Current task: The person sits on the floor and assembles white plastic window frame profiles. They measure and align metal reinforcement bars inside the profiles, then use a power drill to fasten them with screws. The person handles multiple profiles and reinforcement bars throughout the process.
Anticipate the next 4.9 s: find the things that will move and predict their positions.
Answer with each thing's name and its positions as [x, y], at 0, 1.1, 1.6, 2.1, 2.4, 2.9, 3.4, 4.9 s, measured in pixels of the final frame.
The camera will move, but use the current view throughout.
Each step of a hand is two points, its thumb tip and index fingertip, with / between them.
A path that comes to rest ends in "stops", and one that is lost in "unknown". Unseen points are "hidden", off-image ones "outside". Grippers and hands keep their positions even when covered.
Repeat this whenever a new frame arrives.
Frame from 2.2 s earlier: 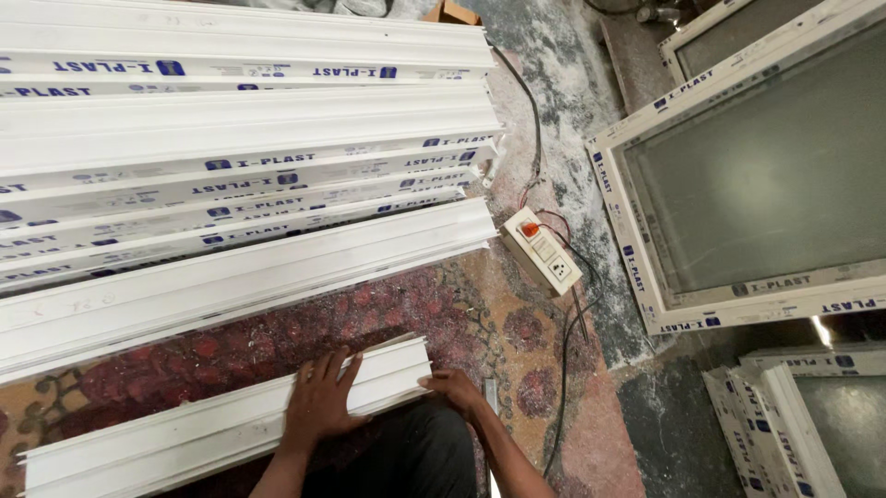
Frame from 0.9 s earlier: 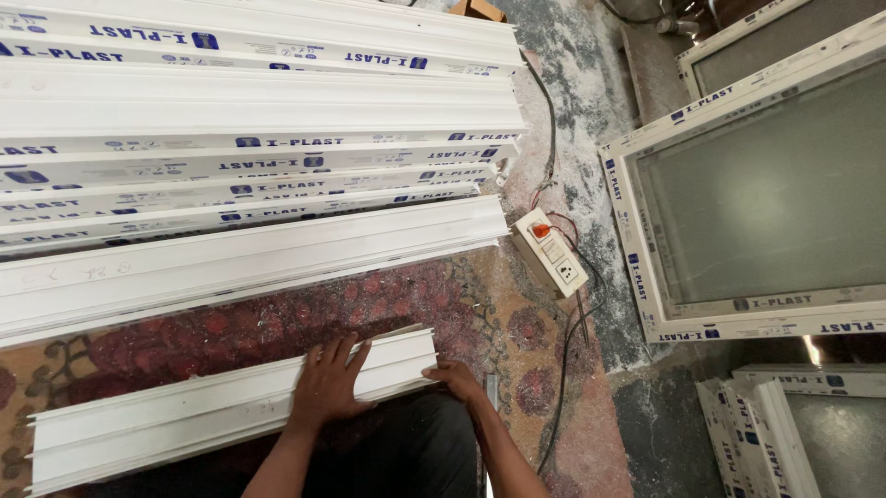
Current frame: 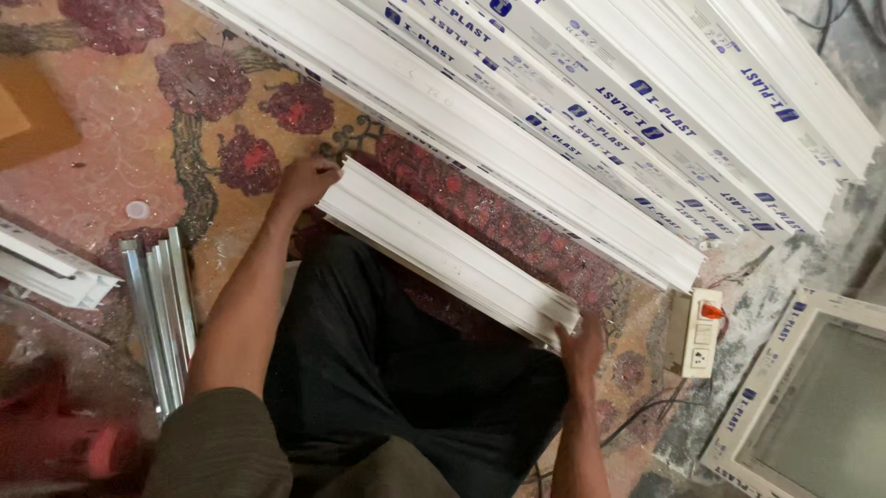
short white plastic profile: [450, 252] [454, 253] [452, 249] [455, 246] [478, 260] [635, 355] [830, 490] outside
metal reinforcement bar: [550, 412] [550, 412] [550, 412] [550, 412] [550, 412] [550, 412] [550, 412] outside
left hand: [336, 169]/[333, 162] [363, 171]/[352, 173] [366, 165]/[358, 168] [363, 154]/[360, 155] [387, 179]/[384, 174] [676, 477]/[711, 384] outside/[872, 487] outside
right hand: [550, 322]/[576, 306] [445, 289]/[481, 239] [446, 278]/[488, 238] [453, 281]/[493, 235] [483, 298]/[530, 260] [566, 356]/[633, 343] [615, 407]/[651, 400] outside

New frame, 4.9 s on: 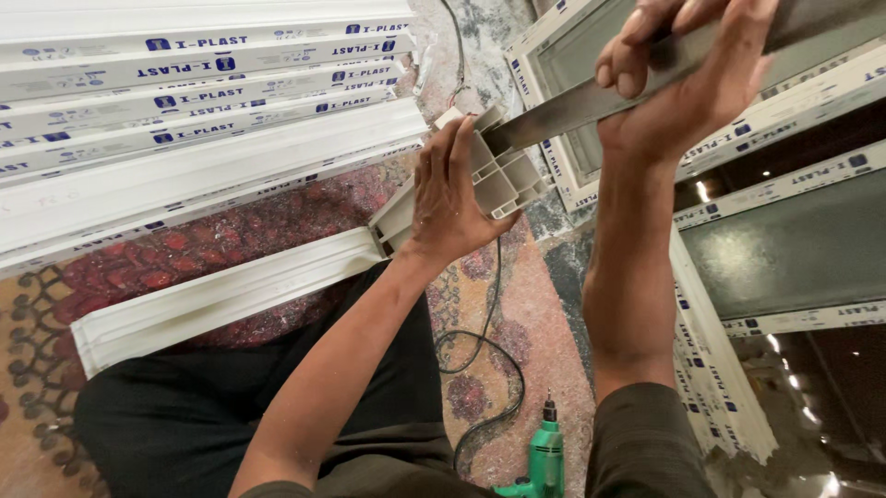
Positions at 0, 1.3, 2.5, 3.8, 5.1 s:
short white plastic profile: [464, 180] [453, 174] [345, 295] [269, 310] [226, 326]
metal reinforcement bar: [623, 90] [506, 83] [457, 302] [452, 357] [452, 357]
left hand: [515, 211]/[466, 123] [507, 198]/[454, 106] [401, 332]/[326, 282] [114, 389]/[122, 369] [57, 403]/[38, 400]
right hand: [788, 20]/[706, 16] outside [438, 291]/[444, 290] [409, 261]/[408, 261] [368, 272]/[367, 270]

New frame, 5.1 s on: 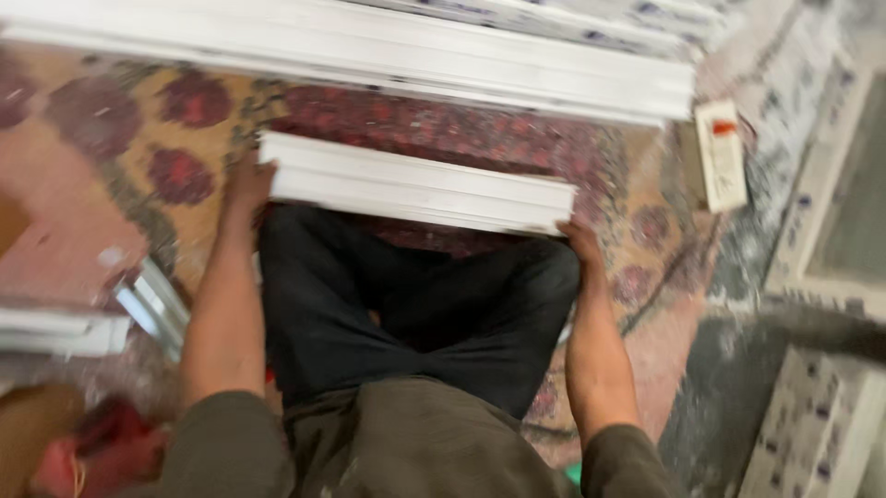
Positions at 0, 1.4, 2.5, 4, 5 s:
short white plastic profile: [415, 187] [386, 214] stops
green power drill: [573, 474] outside outside outside outside
small screw: hidden hidden hidden [401, 305] [426, 312]
left hand: [274, 167]/[263, 154] [300, 311]/[300, 291] [252, 353]/[246, 358] [381, 294]/[384, 290] [418, 298]/[420, 298]
right hand: [556, 215]/[553, 211] [584, 470]/[600, 474] outside/[620, 485] [523, 482]/[542, 421] outside/[550, 439]

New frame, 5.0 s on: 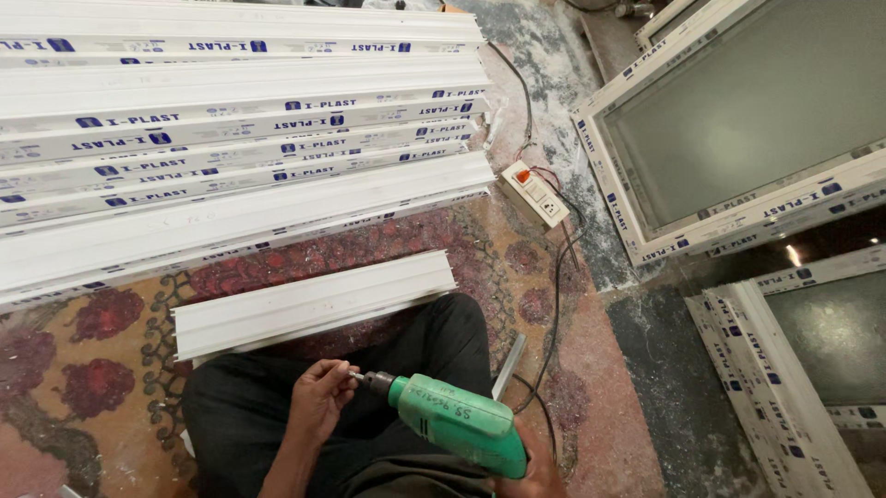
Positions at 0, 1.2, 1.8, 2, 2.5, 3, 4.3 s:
green power drill: [457, 421] [462, 308] [449, 297] [443, 288] [458, 286] [457, 285] [448, 287]
small screw: [352, 373] [397, 302] [393, 298] [392, 295] hidden hidden hidden
left hand: [340, 364]/[342, 364] [268, 386]/[272, 387] [283, 376]/[287, 393] [350, 327]/[348, 325] [449, 262]/[444, 265] [444, 261]/[439, 266] [436, 265]/[429, 270]
right hand: [495, 474]/[490, 415] [482, 341]/[486, 289] [465, 324]/[467, 276] [468, 315]/[461, 268] [462, 310]/[448, 263] [465, 308]/[449, 264] [465, 304]/[441, 266]

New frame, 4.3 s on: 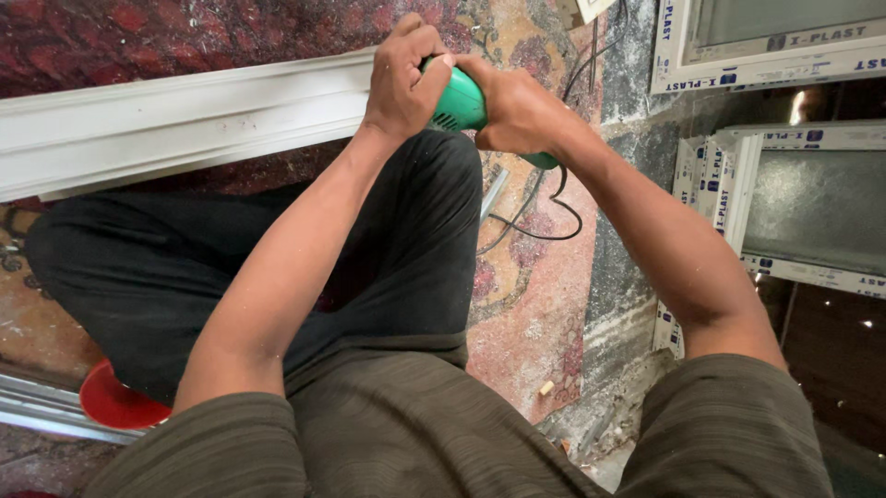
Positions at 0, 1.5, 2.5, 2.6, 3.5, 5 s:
short white plastic profile: [201, 122] [201, 122] [201, 122] [201, 122] [201, 122] [219, 129]
green power drill: [460, 102] [433, 104] [401, 343] [399, 339] [327, 269] [119, 138]
small screw: hidden hidden [234, 286] [236, 284] [189, 197] hidden
left hand: [448, 56]/[433, 62] [235, 273]/[237, 257] [207, 263]/[207, 264] [211, 266]/[210, 266] [175, 202]/[179, 194] [183, 125]/[178, 108]
right hand: [480, 136]/[454, 55] [453, 153]/[446, 87] [449, 414]/[454, 325] [445, 413]/[449, 325] [380, 347]/[376, 262] [202, 193]/[135, 75]

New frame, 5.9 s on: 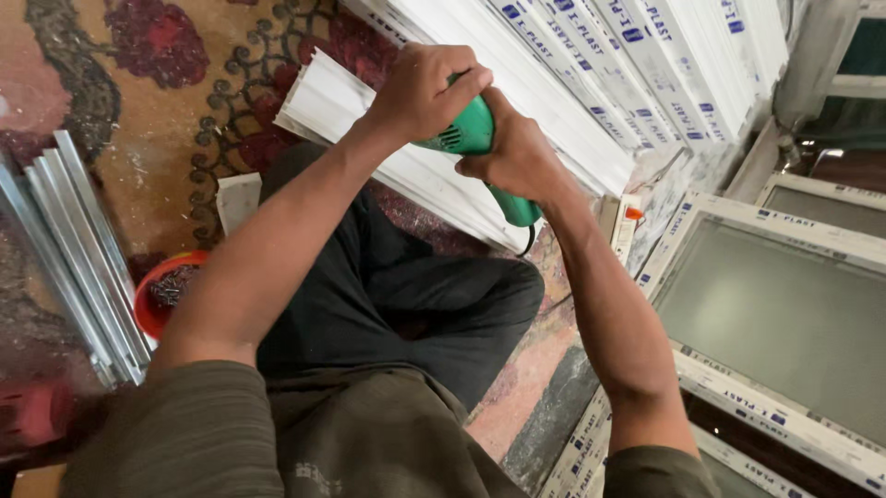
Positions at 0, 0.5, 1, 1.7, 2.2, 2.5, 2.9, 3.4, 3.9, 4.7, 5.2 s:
short white plastic profile: [408, 159] [408, 159] [408, 159] [408, 159] [408, 159] [415, 149] [412, 147] [437, 156] [453, 169] [444, 170] [432, 154]
green power drill: [468, 129] [467, 117] [455, 114] [443, 104] [426, 98] [444, 107] [503, 153] [589, 311] [568, 301] [578, 273] [578, 267]
left hand: [493, 74]/[470, 81] [473, 63]/[472, 68] [458, 59]/[474, 60] [441, 56]/[456, 47] [356, 48]/[353, 42] [348, 93]/[349, 83] [355, 106]/[356, 82] [356, 116]/[352, 95] [373, 161]/[360, 147] [375, 174]/[370, 152] [377, 170]/[376, 136]
right hand: [466, 166]/[478, 101] [464, 154]/[473, 66] [460, 150]/[462, 64] [457, 143]/[450, 62] [471, 137]/[441, 63] [450, 157]/[470, 79] [519, 210]/[549, 140] [582, 342]/[599, 322] [562, 330]/[591, 304] [583, 312]/[610, 260] [584, 309]/[612, 259]

